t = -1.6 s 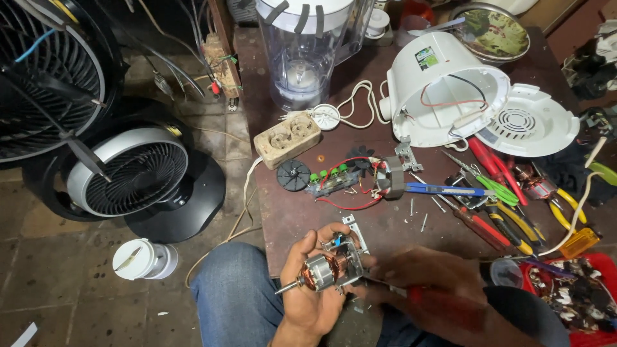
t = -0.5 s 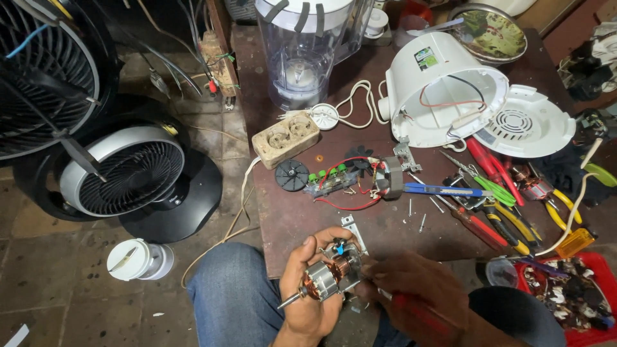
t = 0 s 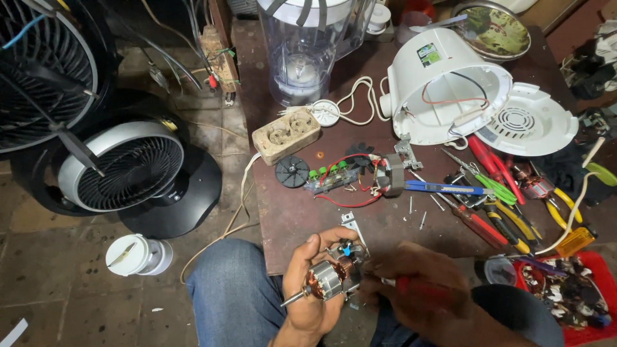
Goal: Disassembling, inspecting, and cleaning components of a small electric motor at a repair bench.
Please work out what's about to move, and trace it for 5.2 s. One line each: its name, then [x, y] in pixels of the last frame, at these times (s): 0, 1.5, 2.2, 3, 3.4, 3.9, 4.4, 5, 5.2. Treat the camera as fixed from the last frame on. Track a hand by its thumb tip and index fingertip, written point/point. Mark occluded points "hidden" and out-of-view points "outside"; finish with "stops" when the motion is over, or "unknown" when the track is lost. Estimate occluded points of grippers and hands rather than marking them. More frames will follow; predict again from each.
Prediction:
motor rotor with copper windings and metal bracket: [330, 276] [314, 248] [331, 224] [377, 211] [379, 208] [426, 213] [484, 170] [445, 183] [419, 187]
red-handled screwdriver: [405, 285] [392, 211] hidden hidden [398, 217] stops
left hand: [312, 237]/[353, 235] [282, 216]/[327, 204] [307, 188]/[349, 187] [358, 162]/[404, 183] [352, 161]/[378, 178] [431, 145]/[387, 151] [331, 105]/[371, 117] [422, 234]/[405, 197] [424, 232]/[398, 189]
right hand: [404, 278]/[387, 278] [412, 232]/[410, 214] [377, 302]/[386, 212] [386, 255]/[425, 166] [389, 267]/[424, 183] [429, 247]/[413, 192] [487, 189]/[484, 152] [445, 201]/[450, 171] [420, 201]/[418, 173]

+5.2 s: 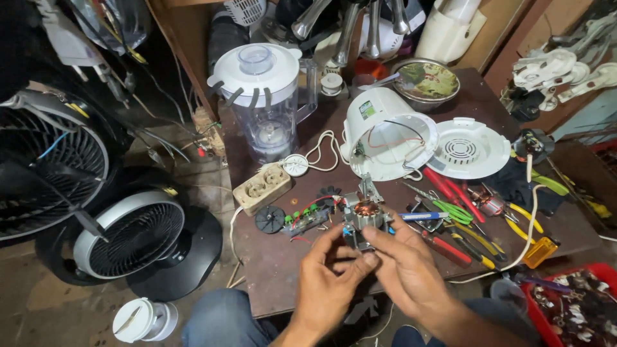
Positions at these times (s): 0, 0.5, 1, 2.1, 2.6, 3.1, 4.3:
motor rotor with copper windings and metal bracket: [366, 220] [336, 219] [279, 215] [304, 233] [310, 235] [320, 244] [317, 236]
gray motor stator with red wires: [349, 204] [350, 208] [351, 212] [352, 224] [354, 226] [350, 232] [334, 230]
left hand: [374, 258]/[353, 223] [321, 235]/[307, 198] [260, 216]/[269, 194] [311, 238]/[293, 207] [318, 246]/[293, 208] [327, 256]/[308, 232] [319, 249]/[306, 221]
right hand: [367, 232]/[365, 208] [334, 245]/[344, 217] [359, 240]/[351, 185] [353, 245]/[348, 196] [356, 259]/[346, 200] [358, 265]/[343, 204] [344, 243]/[340, 206]

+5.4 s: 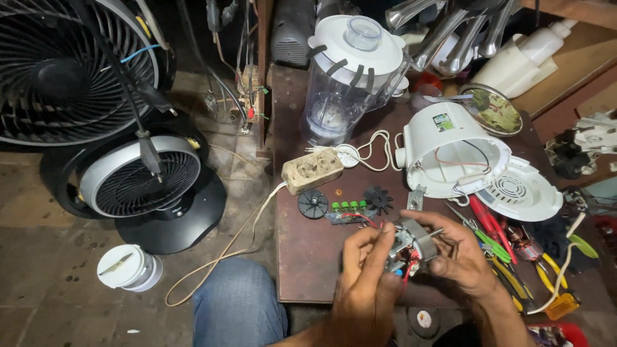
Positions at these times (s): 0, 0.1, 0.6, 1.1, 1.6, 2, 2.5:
motor rotor with copper windings and metal bracket: [399, 251] [400, 248] [393, 243] [399, 238] [375, 228] [379, 225] [391, 219]
gray motor stator with red wires: [416, 241] [418, 241] [413, 242] [415, 241] [375, 230] [378, 226] [387, 221]
left hand: [386, 270]/[390, 227] [391, 267]/[391, 229] [387, 262]/[383, 250] [385, 253]/[389, 237] [355, 232]/[344, 217] [354, 223]/[356, 205] [347, 216]/[356, 217]
right hand: [433, 266]/[404, 214] [434, 265]/[404, 215] [420, 273]/[411, 216] [415, 275]/[417, 216] [371, 271]/[402, 205] [376, 257]/[406, 211] [389, 249]/[411, 200]

